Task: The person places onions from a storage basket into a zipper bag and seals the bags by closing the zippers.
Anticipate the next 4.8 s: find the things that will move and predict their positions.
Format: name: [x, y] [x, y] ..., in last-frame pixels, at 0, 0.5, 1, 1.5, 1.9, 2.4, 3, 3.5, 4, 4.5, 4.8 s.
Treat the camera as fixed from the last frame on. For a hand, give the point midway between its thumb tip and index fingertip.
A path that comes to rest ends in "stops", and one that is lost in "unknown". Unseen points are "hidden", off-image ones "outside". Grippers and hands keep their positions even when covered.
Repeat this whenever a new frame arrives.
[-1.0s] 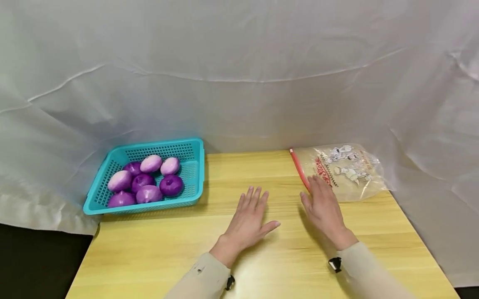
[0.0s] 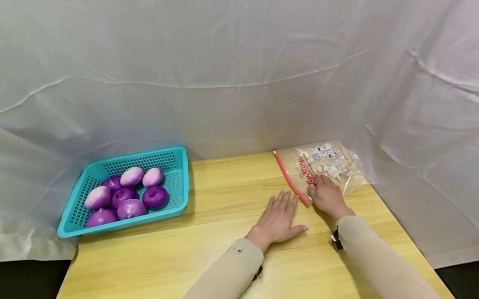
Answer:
clear printed zipper bag with red zip: [320, 170] [309, 176] [288, 186] [272, 199] [270, 204] [271, 211] [275, 214] [277, 214] [278, 214] [278, 213] [281, 207]
right hand: [314, 180] [302, 189] [284, 201] [265, 215] [276, 208] [280, 217] [261, 213] [235, 209] [235, 208] [241, 202] [244, 192]

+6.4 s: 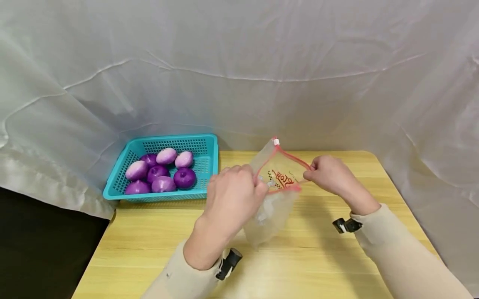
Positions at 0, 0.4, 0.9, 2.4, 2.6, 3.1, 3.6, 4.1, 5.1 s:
clear printed zipper bag with red zip: [272, 194] [270, 198] [274, 197] [270, 202] [269, 204] [269, 203] [269, 200] [269, 200] [270, 213]
left hand: [254, 185] [258, 179] [259, 187] [247, 180] [246, 182] [247, 186] [246, 184] [248, 184] [242, 193]
right hand: [308, 178] [298, 180] [304, 177] [302, 179] [302, 180] [302, 185] [297, 183] [299, 182] [311, 187]

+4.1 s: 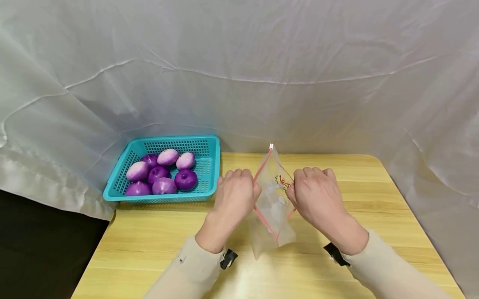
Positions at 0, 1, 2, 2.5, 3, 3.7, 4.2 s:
clear printed zipper bag with red zip: [272, 204] [273, 218] [267, 210] [266, 209] [271, 214] [270, 211] hidden
left hand: [250, 187] [245, 197] [245, 187] [247, 184] [252, 190] [250, 190] unknown
right hand: [303, 187] [315, 192] [305, 185] [303, 186] stops

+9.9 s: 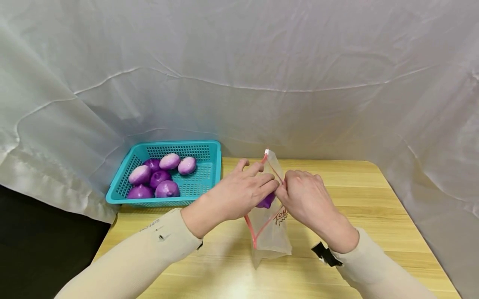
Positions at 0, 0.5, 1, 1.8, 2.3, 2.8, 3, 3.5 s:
clear printed zipper bag with red zip: [270, 216] [270, 215] [270, 214] [276, 202] [269, 208] [269, 208] [269, 208] hidden
dark purple onion: [265, 197] [274, 203] [274, 203] [259, 226] [271, 238] stops
left hand: [266, 191] [257, 184] [248, 186] [244, 177] [241, 186] [237, 180] [238, 179] unknown
right hand: [290, 190] [293, 189] [298, 188] [322, 185] [301, 179] stops

